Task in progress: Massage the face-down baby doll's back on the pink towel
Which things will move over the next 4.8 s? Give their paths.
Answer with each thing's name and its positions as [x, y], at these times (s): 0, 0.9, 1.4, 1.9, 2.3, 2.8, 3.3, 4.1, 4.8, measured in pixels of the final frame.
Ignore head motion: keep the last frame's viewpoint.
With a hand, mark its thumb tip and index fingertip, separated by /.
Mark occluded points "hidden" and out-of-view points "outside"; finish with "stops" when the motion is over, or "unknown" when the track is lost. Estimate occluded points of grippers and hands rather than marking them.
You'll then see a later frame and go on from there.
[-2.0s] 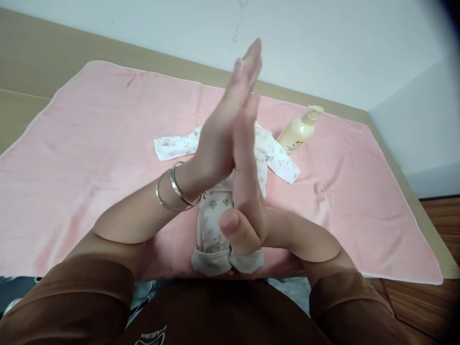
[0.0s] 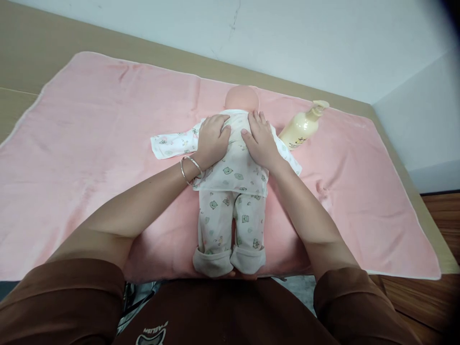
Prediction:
left hand: [227, 128]/[233, 121] [234, 132]/[236, 120] [234, 125]/[232, 124] [235, 126]/[234, 124] [238, 137]/[240, 135] [238, 141]/[243, 138] [236, 128]/[235, 125] stops
right hand: [242, 130]/[248, 113] [244, 131]/[254, 116] [242, 141]/[247, 130] [242, 138]/[249, 123] [244, 130]/[247, 119] [250, 126]/[248, 126] [244, 124]/[250, 130] stops

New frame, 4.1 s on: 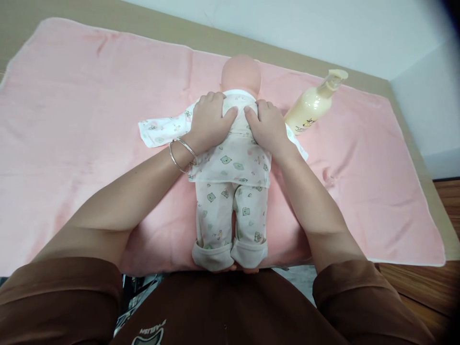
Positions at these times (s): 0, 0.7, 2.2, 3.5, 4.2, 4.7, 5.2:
left hand: [235, 109]/[231, 103] [233, 109]/[230, 103] [236, 115]/[238, 111] [234, 109]/[232, 107] [234, 108]/[230, 107] unknown
right hand: [244, 103]/[252, 108] [246, 105]/[251, 110] [245, 109]/[249, 104] [246, 107]/[247, 114] [241, 102]/[249, 112] [244, 112]/[247, 113] [245, 110]/[244, 114]

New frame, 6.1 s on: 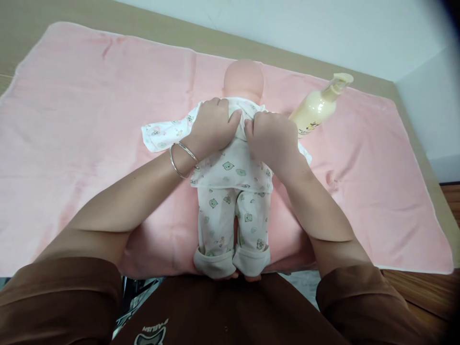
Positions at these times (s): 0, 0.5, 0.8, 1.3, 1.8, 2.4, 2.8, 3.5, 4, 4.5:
right hand: [248, 118]/[253, 131] [244, 116]/[248, 128] [245, 113]/[249, 118] [249, 116]/[249, 127] [244, 128]/[238, 127] [246, 113]/[247, 118] [246, 114]/[246, 115] [243, 113]/[246, 113] [242, 120]/[245, 116] [245, 117]/[245, 120]

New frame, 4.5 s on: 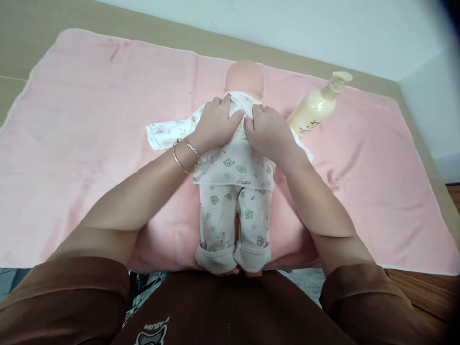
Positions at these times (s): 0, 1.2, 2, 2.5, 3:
left hand: [243, 111]/[238, 110] [234, 110]/[235, 106] [231, 111]/[234, 107] [264, 41]/[273, 38] unknown
right hand: [246, 116]/[246, 119] [243, 113]/[242, 101] [240, 125]/[236, 102] [289, 83]/[277, 69] [353, 40]/[370, 20]

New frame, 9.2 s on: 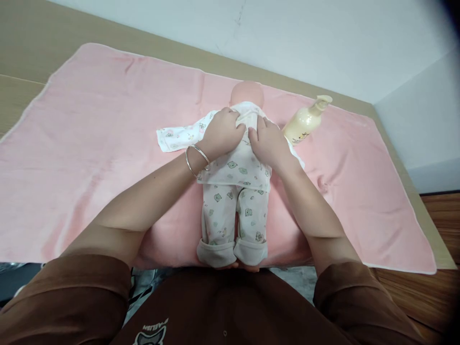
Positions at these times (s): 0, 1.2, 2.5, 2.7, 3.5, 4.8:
left hand: [238, 125]/[242, 131] [237, 123]/[236, 123] [240, 119]/[239, 125] [244, 130]/[246, 126] [236, 120]/[237, 125] [241, 121]/[240, 117]
right hand: [250, 129]/[256, 118] [248, 133]/[249, 130] [248, 130]/[248, 132] [251, 121]/[253, 125] [244, 134]/[245, 118] [247, 123]/[253, 123]

